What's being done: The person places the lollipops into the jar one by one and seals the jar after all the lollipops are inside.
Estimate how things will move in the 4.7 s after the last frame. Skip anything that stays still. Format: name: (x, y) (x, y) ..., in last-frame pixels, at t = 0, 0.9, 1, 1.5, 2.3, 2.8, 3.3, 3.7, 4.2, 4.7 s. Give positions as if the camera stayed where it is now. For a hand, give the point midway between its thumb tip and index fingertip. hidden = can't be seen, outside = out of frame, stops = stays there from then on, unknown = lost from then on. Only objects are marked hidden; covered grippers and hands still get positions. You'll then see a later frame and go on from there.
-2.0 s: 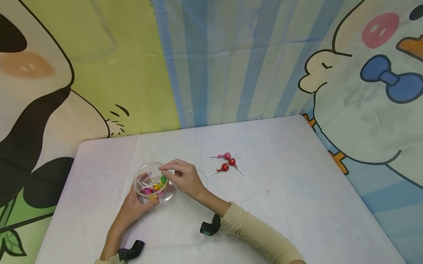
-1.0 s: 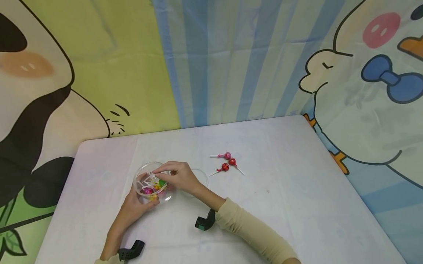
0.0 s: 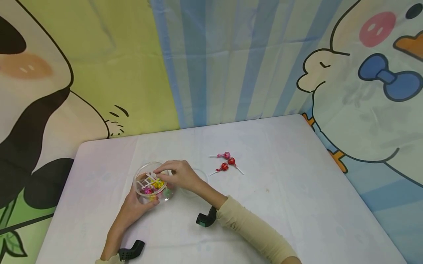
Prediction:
red lollipop: (223, 168) (223, 168) (223, 168) hidden hidden (207, 172) (185, 168) (171, 172) (160, 178) (158, 185)
right hand: (154, 175) (198, 182) (204, 178) (207, 177) (207, 176) (207, 168) (200, 162) (187, 163) (162, 172) (155, 178)

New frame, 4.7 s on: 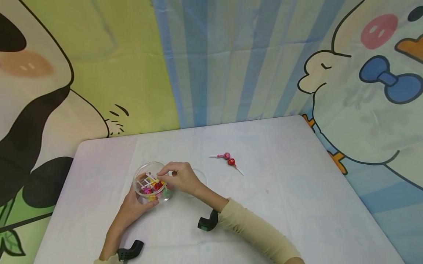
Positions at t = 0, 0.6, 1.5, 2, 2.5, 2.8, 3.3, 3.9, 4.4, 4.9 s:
red lollipop: (232, 163) (232, 163) (232, 163) (232, 163) (232, 163) (231, 165) (230, 167) (231, 163) (214, 166) (193, 165)
right hand: (155, 178) (152, 182) (167, 172) (217, 171) (241, 174) (241, 173) (242, 171) (238, 164) (225, 162) (206, 160)

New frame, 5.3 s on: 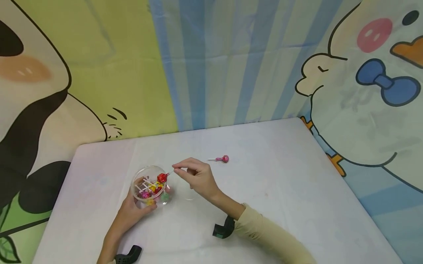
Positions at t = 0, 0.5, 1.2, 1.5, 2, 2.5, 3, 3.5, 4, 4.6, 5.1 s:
red lollipop: (163, 177) (154, 181) (154, 189) stops
pink lollipop: (223, 159) (223, 159) (223, 159) (223, 159) (223, 159) (223, 159) hidden hidden hidden (184, 162) (159, 180)
right hand: (173, 171) (159, 178) (149, 184) (150, 184) (148, 183) (167, 169) (203, 159) (206, 162) (205, 160) (193, 157) (167, 174)

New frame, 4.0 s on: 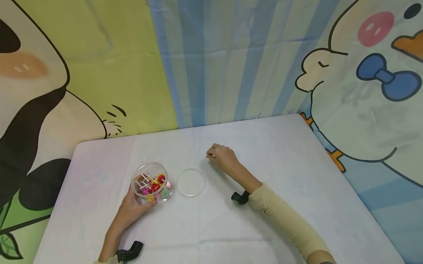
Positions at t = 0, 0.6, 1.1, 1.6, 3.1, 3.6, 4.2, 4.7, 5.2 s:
pink lollipop: hidden (184, 159) (159, 177) (154, 185) hidden hidden hidden hidden hidden
clear round jar lid: (191, 183) (191, 183) (191, 183) (191, 183) (191, 183) (191, 183) (191, 182) (160, 173) (149, 175)
right hand: (205, 157) (193, 154) (167, 171) (150, 179) (152, 176) (188, 183) (188, 189) (165, 181) (149, 182)

